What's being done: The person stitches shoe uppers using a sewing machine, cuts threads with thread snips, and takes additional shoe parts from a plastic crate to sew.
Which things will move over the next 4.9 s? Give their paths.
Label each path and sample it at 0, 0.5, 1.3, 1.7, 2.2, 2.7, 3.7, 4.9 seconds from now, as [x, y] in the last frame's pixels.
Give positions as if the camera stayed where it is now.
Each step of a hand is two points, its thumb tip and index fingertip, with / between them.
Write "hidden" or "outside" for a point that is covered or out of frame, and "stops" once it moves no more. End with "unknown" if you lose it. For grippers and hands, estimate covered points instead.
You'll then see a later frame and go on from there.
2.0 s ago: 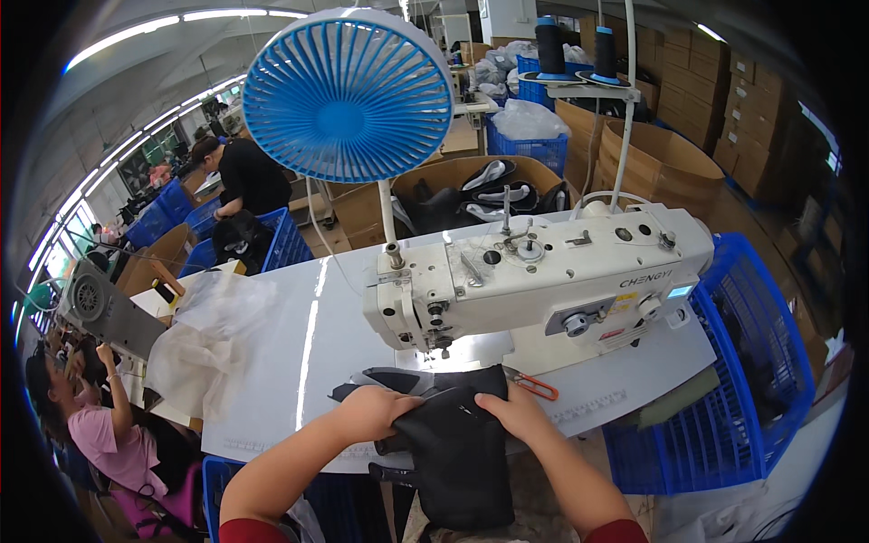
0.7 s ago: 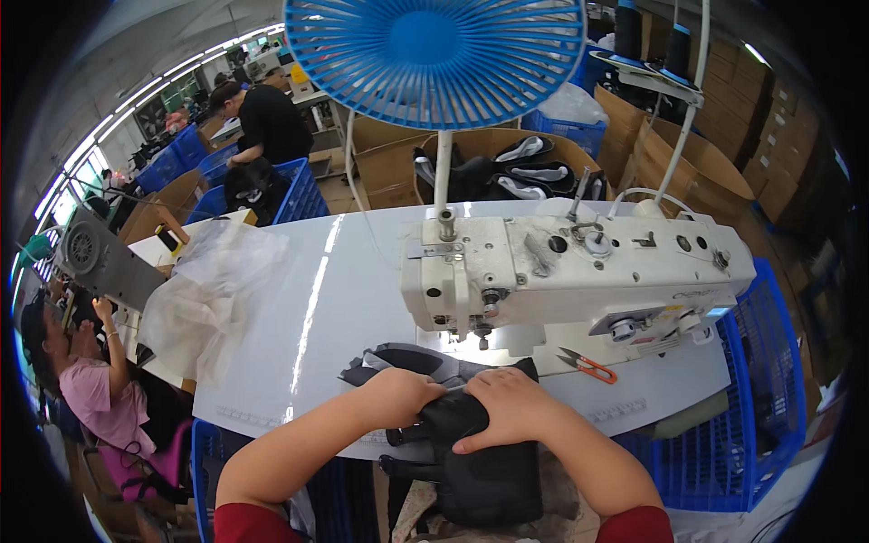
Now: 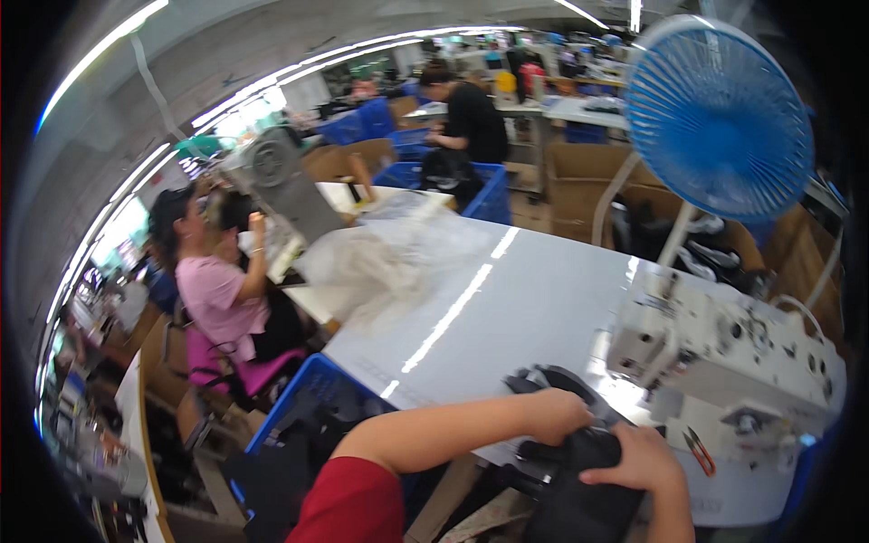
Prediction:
black shoe upper with grey lining: [577, 468] [584, 455] [592, 459] stops
left hand: [551, 438]/[575, 426] [556, 427]/[575, 416] [546, 432]/[576, 411] [559, 420]/[578, 405] stops
right hand: [582, 481]/[620, 443] [591, 467]/[623, 425] [588, 467]/[618, 422] [599, 459]/[629, 413] [601, 459]/[637, 432] [603, 454]/[638, 429] [604, 454]/[640, 432] [600, 454]/[631, 427]

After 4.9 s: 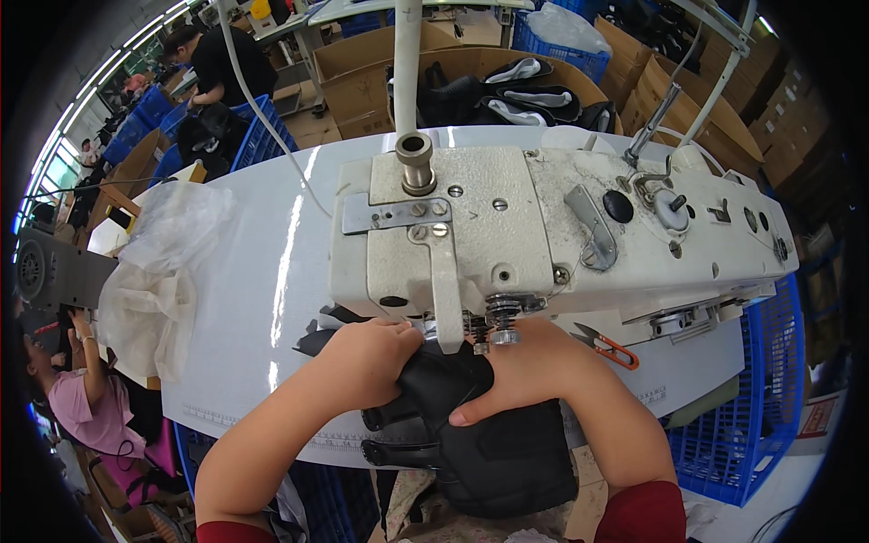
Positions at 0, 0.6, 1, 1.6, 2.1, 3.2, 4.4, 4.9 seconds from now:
black shoe upper with grey lining: [462, 414] [459, 410] [460, 400] [456, 390] [461, 399] [463, 405] [453, 389] [453, 383]
left hand: [392, 378]/[406, 350] [393, 379]/[427, 340] [401, 372]/[428, 342] [403, 365]/[428, 344] [399, 372]/[422, 346] [389, 371]/[407, 355] [382, 348]/[409, 321] [394, 344]/[408, 330]
right hand: [461, 421]/[493, 353] [461, 425]/[498, 355] [473, 421]/[473, 331] [480, 413]/[485, 326] [480, 416]/[486, 336] [473, 419]/[496, 348] [465, 395]/[463, 320] [479, 392]/[486, 309]

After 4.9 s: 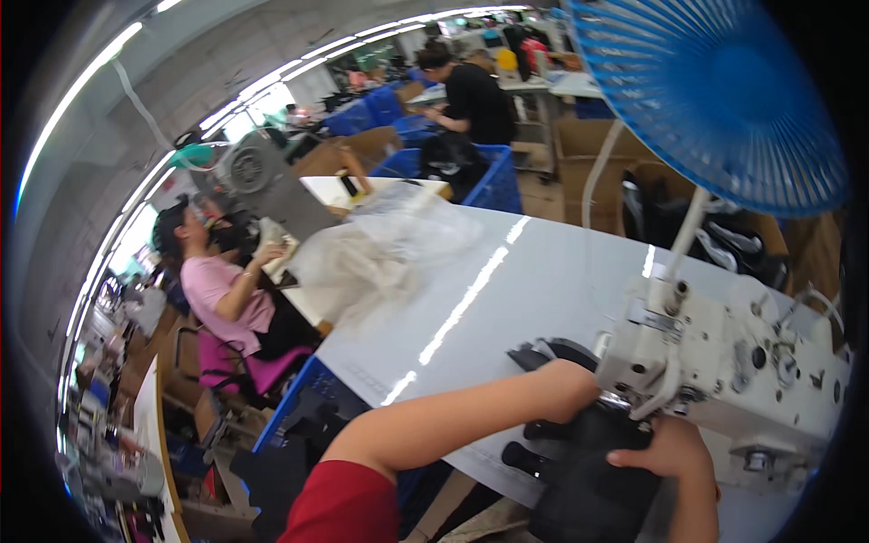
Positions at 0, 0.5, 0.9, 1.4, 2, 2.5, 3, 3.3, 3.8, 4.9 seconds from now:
black shoe upper with grey lining: [591, 455] [606, 436] [574, 456] [543, 472] [542, 496] [539, 499] [535, 503] [466, 453] [456, 200] [716, 225]
orange thread snips: [713, 479] [713, 479] [713, 479] [713, 479] [696, 465] [623, 508] [656, 468] [655, 469] [646, 476] [655, 466]
left hand: [564, 407]/[579, 401] [573, 401]/[587, 394] [542, 427]/[571, 411] [509, 472]/[547, 449] [493, 499]/[525, 487] unknown
right hand: [611, 466]/[643, 410] [619, 454]/[647, 403] [585, 485]/[619, 425] outside/[586, 501] [696, 475]/[701, 467] [606, 506]/[615, 488] [640, 472]/[649, 454] [648, 477]/[657, 467] [651, 483]/[653, 473] [652, 475]/[667, 462]

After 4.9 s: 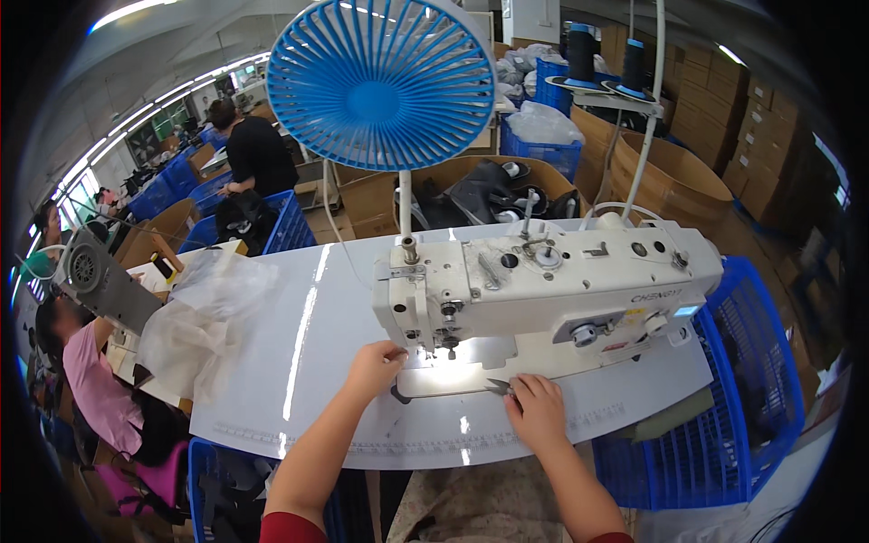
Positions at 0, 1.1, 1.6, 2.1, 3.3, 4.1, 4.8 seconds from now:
orange thread snips: [506, 390] [522, 395] [522, 395] [522, 395] [521, 388] [547, 378] [547, 378]
left hand: [404, 358]/[402, 354] [421, 356]/[417, 353] [434, 356]/[426, 358] [428, 361]/[418, 360] [377, 364]/[374, 365] [533, 449]/[560, 424] [533, 450]/[562, 425]
right hand: [510, 399]/[515, 382] [446, 414]/[451, 389] [367, 362]/[402, 337] [442, 381]/[438, 370] [524, 406]/[523, 393] [746, 432]/[746, 425] [755, 429]/[756, 425]

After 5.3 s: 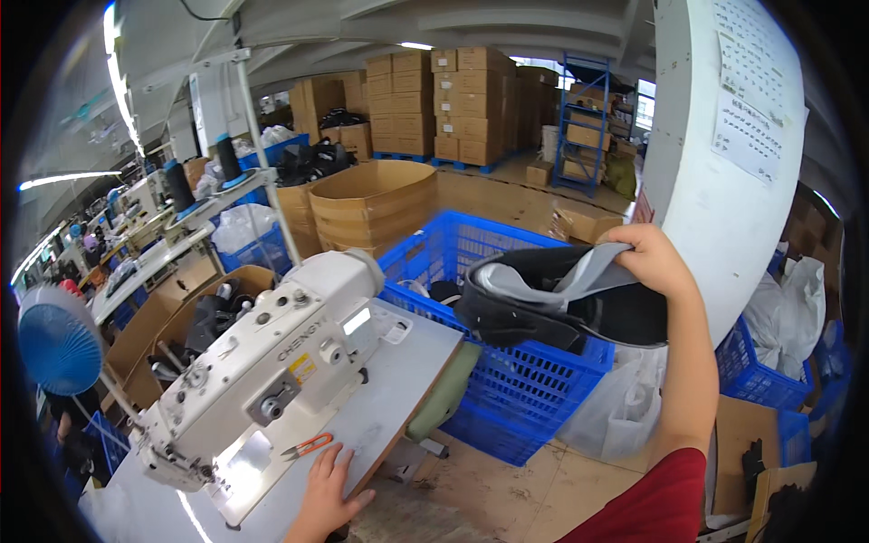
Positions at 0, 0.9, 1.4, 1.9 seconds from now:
black shoe upper with grey lining: [557, 299] outside outside outside
left hand: [370, 494]/[352, 453] outside outside outside
right hand: [615, 260]/[601, 250] outside outside outside

